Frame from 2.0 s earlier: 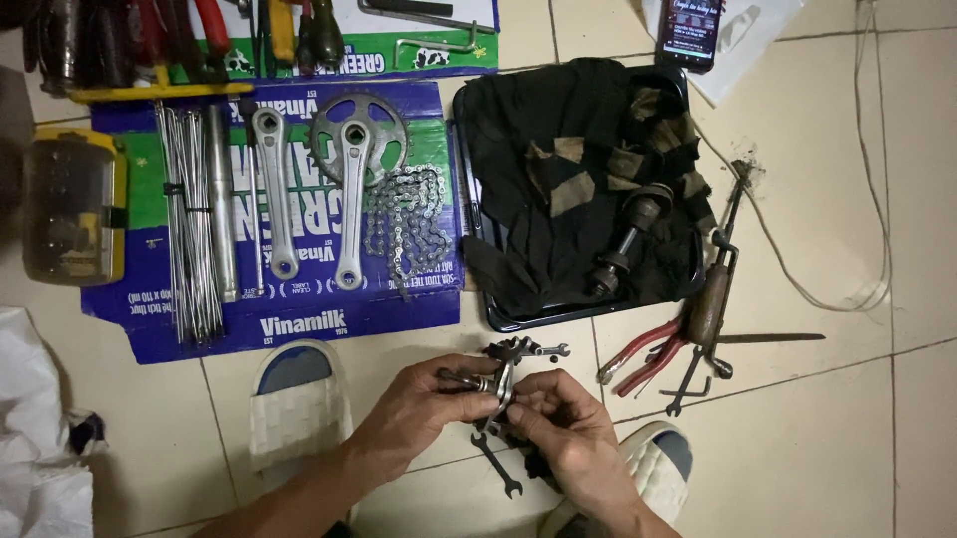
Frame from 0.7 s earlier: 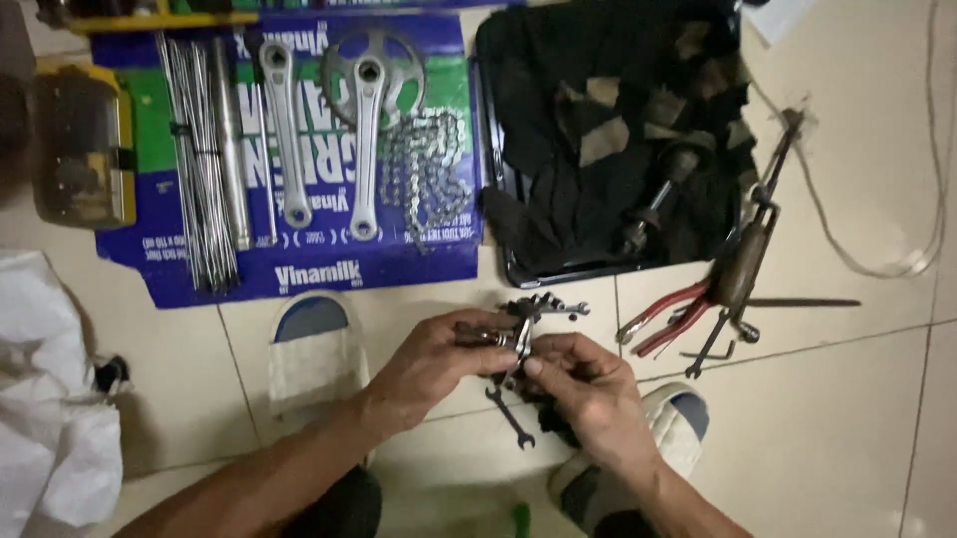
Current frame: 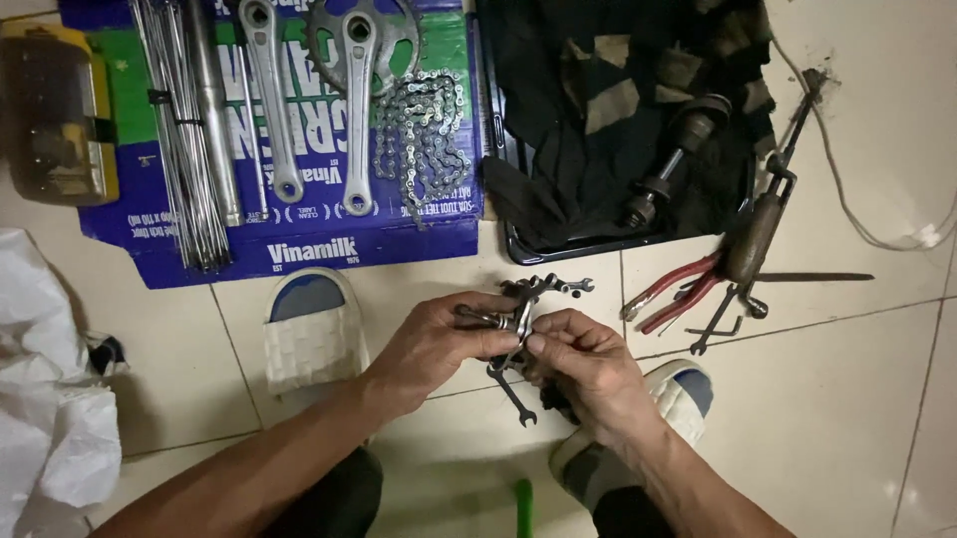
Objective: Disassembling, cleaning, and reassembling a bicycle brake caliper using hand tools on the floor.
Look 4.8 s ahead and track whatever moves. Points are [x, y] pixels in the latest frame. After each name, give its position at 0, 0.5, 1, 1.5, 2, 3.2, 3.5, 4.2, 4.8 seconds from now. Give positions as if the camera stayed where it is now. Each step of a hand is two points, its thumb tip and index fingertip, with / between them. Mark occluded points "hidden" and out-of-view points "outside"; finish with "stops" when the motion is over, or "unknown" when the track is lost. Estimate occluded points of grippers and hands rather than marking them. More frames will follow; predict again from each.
silver bicycle brake caliper: [522, 318] [496, 307] [492, 305] [478, 306] [486, 303] [504, 320] [499, 335] [503, 326] [499, 324]
small camouflage rag: [553, 393] [553, 393] [553, 393] [541, 368] [524, 366] [523, 348] [535, 351] [547, 344] [547, 344]
small metal nut: [531, 338] [560, 318] [583, 302] stops
left hand: [504, 343]/[519, 312] [501, 323]/[494, 290] [495, 316]/[490, 291] [471, 302]/[475, 289] [468, 311]/[484, 286] [472, 349]/[486, 312] [473, 361]/[484, 336] [483, 363]/[495, 312] [456, 323]/[475, 305]
right hand: [537, 343]/[528, 334] [548, 338]/[556, 335] [564, 309]/[586, 298] [527, 387]/[556, 339] [549, 362]/[535, 340] [516, 363]/[520, 339] [502, 363]/[508, 319] outside outside

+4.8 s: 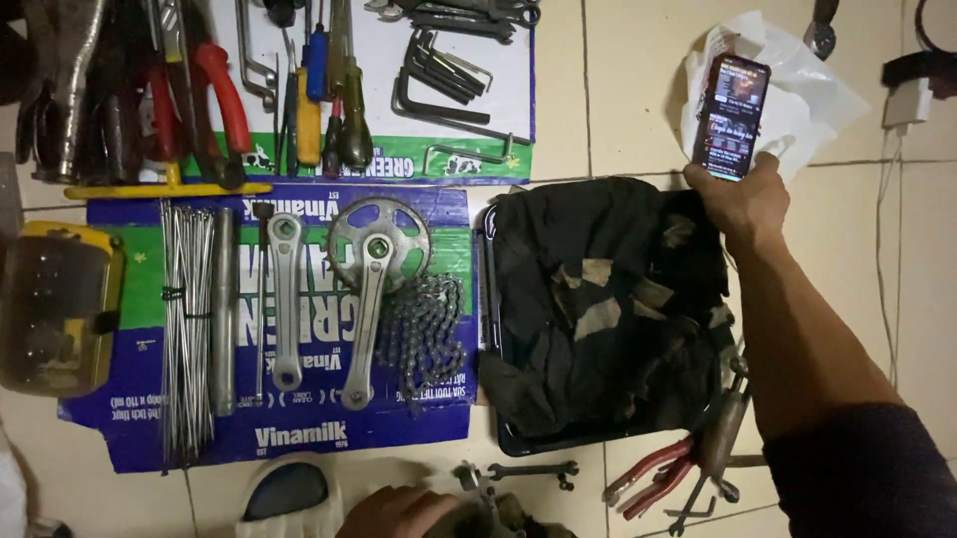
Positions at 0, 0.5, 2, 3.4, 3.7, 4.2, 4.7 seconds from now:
black smartphone: [733, 117] [731, 117] [623, 521] outside outside outside outside
white charging cable: [888, 314] [888, 314] [607, 526] outside outside outside outside
left hand: [434, 524]/[455, 500] [412, 527]/[427, 504] outside outside unknown
right hand: [693, 174]/[739, 169] [692, 179]/[749, 163] outside/[656, 477] outside outside outside outside

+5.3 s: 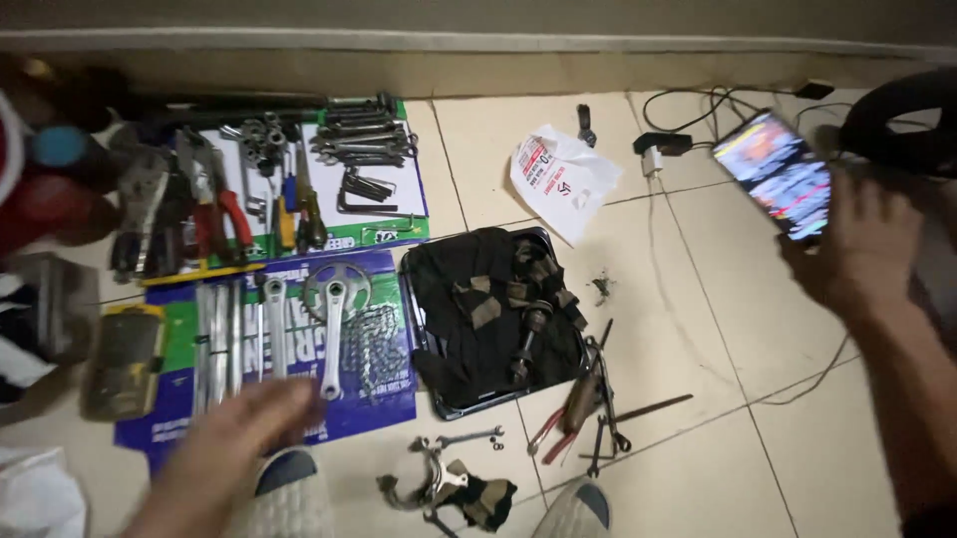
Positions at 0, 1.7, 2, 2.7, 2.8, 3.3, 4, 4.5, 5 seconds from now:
silver bicycle brake caliper: [429, 483] [429, 483] [429, 483] [458, 228] [457, 234] [463, 259] [460, 224] [426, 222] [449, 254]
small camouflage rag: [478, 499] [478, 499] [478, 499] [487, 305] [483, 312] [480, 315] [486, 330] stops
black smartphone: [778, 175] [592, 194] [592, 194] hidden hidden hidden hidden hidden hidden
white charging cable: [763, 400] [691, 268] stops
small metal washer: [495, 445] [495, 445] [495, 445] [495, 445] [495, 445] [495, 445] [495, 445] [484, 269] [473, 310]
right hand: [793, 244]/[844, 175] [625, 271]/[640, 226] [562, 453]/[552, 406] [512, 398]/[510, 352] [513, 392]/[508, 360] [513, 379]/[507, 365] [533, 340]/[538, 331] [524, 334]/[526, 324] [479, 321]/[481, 309]

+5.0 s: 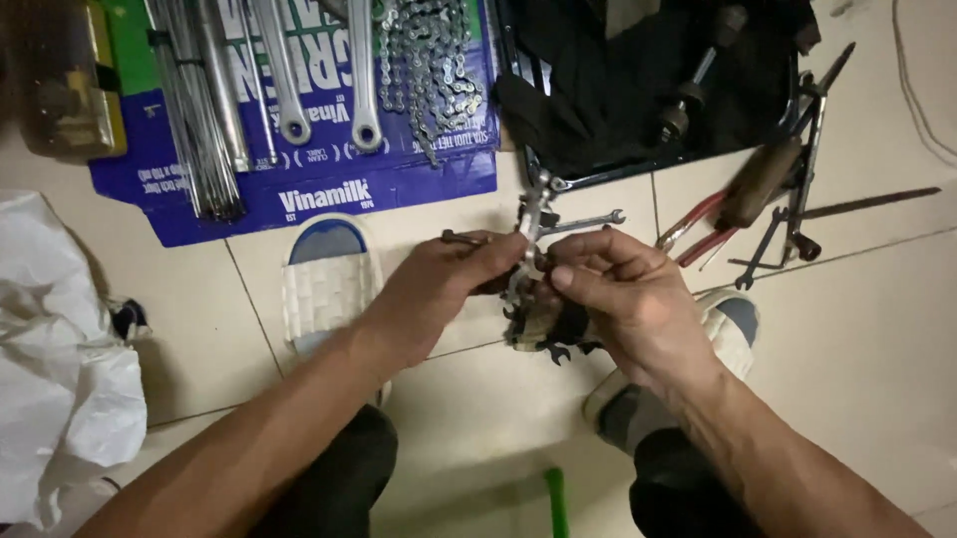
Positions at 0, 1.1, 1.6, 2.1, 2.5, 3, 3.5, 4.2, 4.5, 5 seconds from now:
silver bicycle brake caliper: [528, 247] [508, 250] [511, 258] [514, 264] [521, 268] [522, 271] [498, 253] [507, 265] [512, 269] [517, 275]
small metal nut: [622, 246] [622, 246] [612, 247] [549, 274] [531, 280] [533, 284] [605, 278] [601, 271] [539, 284] [530, 278]
left hand: [519, 237]/[527, 253] [511, 249]/[514, 252] [509, 262]/[514, 264] [504, 273]/[514, 271] [511, 280]/[518, 271] [515, 288]/[519, 281] [489, 260]/[500, 256] [499, 273]/[507, 268] [499, 277]/[510, 274] [510, 285]/[515, 283]
right hand: [555, 277]/[559, 251] [602, 267]/[614, 255] [604, 253]/[619, 246] [556, 281]/[559, 264] [535, 291]/[531, 273] [539, 296]/[537, 279] [613, 279]/[617, 268] [608, 275]/[605, 266] [547, 287]/[541, 270] [542, 278]/[529, 276]

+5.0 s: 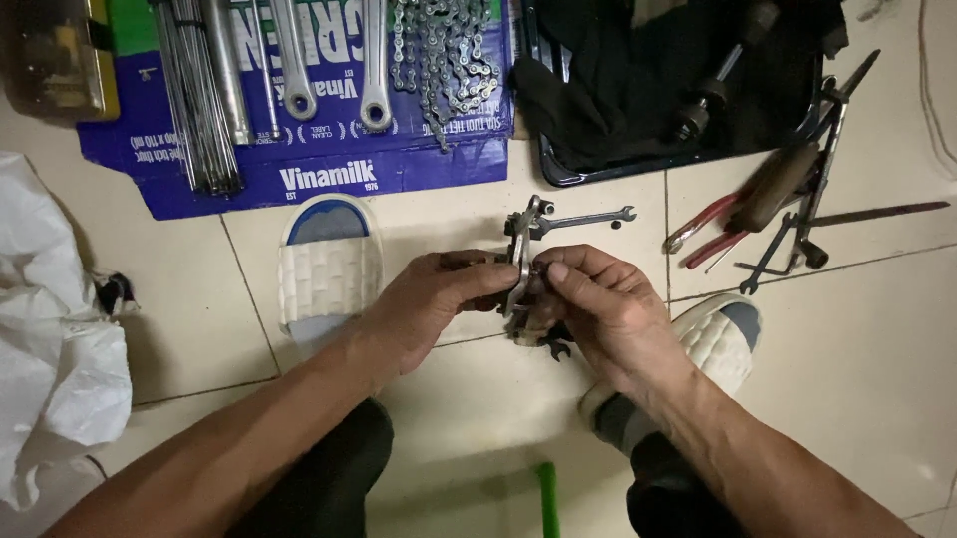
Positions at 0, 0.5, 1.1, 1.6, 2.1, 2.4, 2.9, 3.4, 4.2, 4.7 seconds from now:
silver bicycle brake caliper: [522, 263] [518, 260] [517, 260] [514, 256] [517, 262] [517, 264] [519, 266] [520, 267] [516, 282] [504, 280]
small metal nut: [537, 267] [534, 266] [532, 266] [524, 267] [527, 271] [528, 274] [532, 274] [531, 275] [534, 295] [523, 288]
left hand: [517, 274]/[520, 271] [508, 268]/[518, 264] [511, 269]/[513, 271] [506, 268]/[511, 269] [512, 271]/[515, 270] [511, 275]/[517, 271] [514, 276]/[519, 276] [514, 277]/[522, 275] [503, 298]/[520, 294] [491, 300]/[507, 294]
right hand: [551, 268]/[536, 265] [552, 264]/[536, 265] [543, 264]/[537, 263] [524, 283]/[527, 265] [537, 281]/[535, 262] [538, 285]/[540, 264] [539, 287]/[533, 267] [542, 286]/[537, 273] [547, 297]/[535, 291] [538, 288]/[525, 299]

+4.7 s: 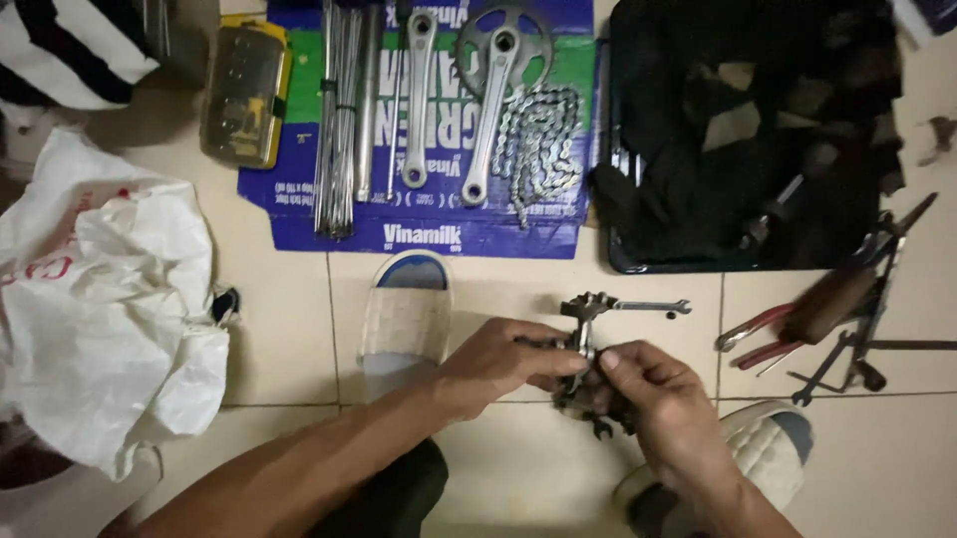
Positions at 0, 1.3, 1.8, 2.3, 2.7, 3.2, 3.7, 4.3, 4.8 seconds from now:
silver bicycle brake caliper: [582, 347] [592, 349] [590, 348] [588, 346] [592, 346] [595, 348] [594, 347] [598, 355] [598, 358]
small camouflage rag: [595, 402] [595, 402] [595, 402] [595, 402] [614, 396] [611, 397] [609, 397] [610, 403] [619, 401]
left hand: [569, 363]/[581, 360] [582, 355]/[588, 363] [580, 353]/[590, 360] [579, 353]/[588, 358] [582, 356]/[594, 358] [585, 358]/[599, 362] [584, 356]/[592, 362] [587, 365]/[597, 368] [587, 367]/[589, 384]
right hand: [610, 359]/[596, 367] [610, 372]/[603, 364] [609, 377]/[600, 359] [610, 368]/[597, 362] [612, 352]/[595, 382] [617, 354]/[598, 381] [613, 366]/[600, 371] [614, 368]/[596, 390] [614, 369]/[601, 397]

